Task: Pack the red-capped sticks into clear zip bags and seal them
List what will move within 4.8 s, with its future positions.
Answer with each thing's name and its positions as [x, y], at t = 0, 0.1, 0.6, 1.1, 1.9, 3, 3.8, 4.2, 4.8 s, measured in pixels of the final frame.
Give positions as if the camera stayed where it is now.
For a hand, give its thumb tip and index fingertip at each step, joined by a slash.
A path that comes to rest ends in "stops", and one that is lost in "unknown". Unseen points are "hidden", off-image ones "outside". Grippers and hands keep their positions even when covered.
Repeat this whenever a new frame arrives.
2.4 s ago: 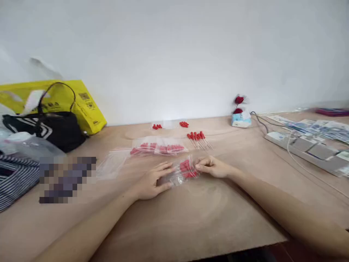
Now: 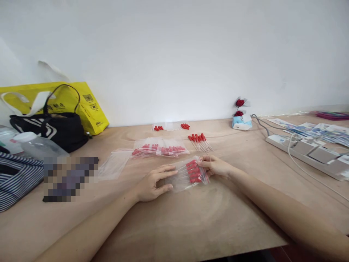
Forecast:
clear zip bag of red-capped sticks: [187, 175] [190, 170] [185, 144] [178, 144] stops
clear zip bag: [115, 164] [115, 164] [113, 165] [153, 179] [179, 177] [180, 176] stops
red-capped stick: hidden hidden hidden hidden [206, 138] [204, 157] [205, 158] [188, 169] [187, 169]
left hand: [172, 186]/[178, 173] [165, 175]/[170, 168] [132, 168]/[122, 172] [155, 207]/[159, 184] [181, 191]/[186, 175] [180, 191]/[185, 174] [180, 191]/[185, 175] [180, 189]/[184, 169] [175, 181]/[177, 171]
right hand: [195, 165]/[197, 166] [200, 160]/[200, 162] [195, 140]/[194, 139] [196, 145]/[200, 149] [202, 136]/[205, 140] [203, 153]/[209, 146] [206, 151]/[210, 148] [195, 164]/[196, 161] [194, 169]/[197, 167]

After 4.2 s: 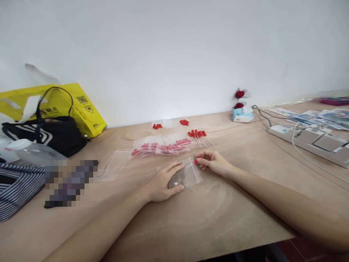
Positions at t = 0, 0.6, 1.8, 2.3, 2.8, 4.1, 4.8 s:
clear zip bag: [181, 175] [181, 173] [188, 167] [189, 168] [190, 168] [184, 168] [188, 170]
red-capped stick: hidden hidden hidden [202, 136] [213, 145] [188, 167] [187, 168]
left hand: [182, 187]/[185, 167] [177, 179]/[178, 168] [177, 180]/[179, 167] stops
right hand: [196, 160]/[197, 158] [195, 166]/[198, 164] [201, 142]/[202, 143] [194, 137]/[197, 136] [212, 139]/[215, 131] [196, 164]/[197, 161] [192, 135]/[195, 132]

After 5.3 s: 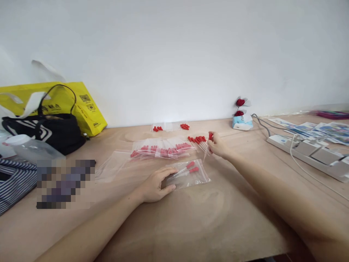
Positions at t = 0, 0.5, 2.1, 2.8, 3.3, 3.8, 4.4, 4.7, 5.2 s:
red-capped stick: [208, 146] [205, 162] [188, 176] [188, 176] [188, 176] hidden hidden hidden hidden
red-capped stick: hidden hidden hidden [214, 154] [199, 162] [187, 171] stops
red-capped stick: hidden hidden hidden hidden hidden hidden [208, 144] [208, 143] [217, 156]
right hand: [207, 142]/[207, 134] [208, 159]/[208, 157] unknown

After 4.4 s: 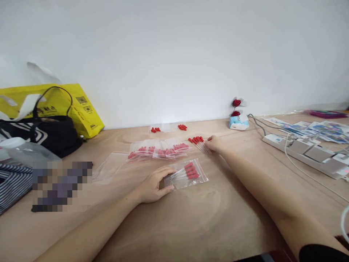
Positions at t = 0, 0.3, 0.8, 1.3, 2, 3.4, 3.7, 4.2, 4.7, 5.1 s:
clear zip bag: [186, 175] [185, 174] [185, 174] [184, 173] [183, 173] [183, 174] [183, 174] [196, 171] [196, 146] [182, 145]
clear zip bag: [109, 168] [109, 168] [109, 168] [109, 168] [109, 168] [109, 168] [109, 168] [109, 168] [108, 180] [149, 196]
red-capped stick: [205, 144] [206, 143] [214, 155] [209, 162] [199, 171] [186, 178] hidden hidden hidden hidden
left hand: [172, 187]/[177, 172] [172, 187]/[177, 173] [173, 187]/[177, 173] [173, 185]/[176, 171] [173, 185]/[176, 172] [173, 187]/[177, 172] [174, 187]/[177, 173] [131, 155]/[126, 154] [118, 182]/[117, 172] [154, 211]/[163, 189]
right hand: [206, 145]/[206, 144] [203, 144]/[206, 142] [212, 154]/[218, 141] [209, 159]/[214, 155] [205, 169]/[208, 166] [198, 177]/[201, 172] [196, 177]/[203, 175] [206, 166]/[205, 166] [206, 147]/[210, 137] [188, 147]/[192, 142]

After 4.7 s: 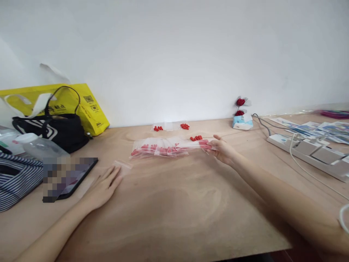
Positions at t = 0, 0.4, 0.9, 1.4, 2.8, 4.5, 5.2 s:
clear zip bag: [198, 145] [184, 144] stops
clear zip bag: [112, 175] [150, 191] [178, 177] [176, 179] [175, 174] [179, 172] [179, 170]
red-capped stick: hidden hidden [204, 143] [204, 140] [189, 169] [182, 173] [181, 171]
red-capped stick: hidden hidden hidden hidden [203, 143] [204, 142] [204, 154]
left hand: [121, 177]/[120, 167] [155, 206]/[164, 186] [187, 190]/[191, 174] [185, 189]/[189, 174] [182, 178]/[186, 167] [174, 181]/[184, 171] [174, 179]/[183, 169]
right hand: [207, 145]/[212, 136] [189, 146]/[194, 141] [202, 141]/[205, 140] [201, 139]/[202, 136] [193, 171]/[195, 168] [201, 142]/[202, 141] [205, 152]/[211, 143]

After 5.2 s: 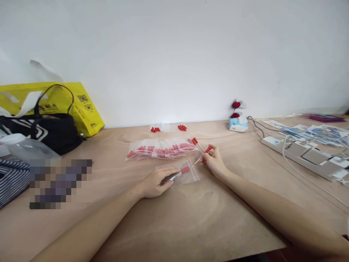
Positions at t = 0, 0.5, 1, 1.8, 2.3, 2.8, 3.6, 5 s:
red-capped stick: [202, 156] [202, 157] [190, 169] [181, 176] stops
red-capped stick: hidden hidden hidden [199, 145] [199, 145] [199, 150] [198, 159] [179, 170]
right hand: [202, 153]/[208, 145] [203, 154]/[208, 148] [196, 166]/[198, 166] [191, 174]/[189, 169] [200, 148]/[200, 148] unknown

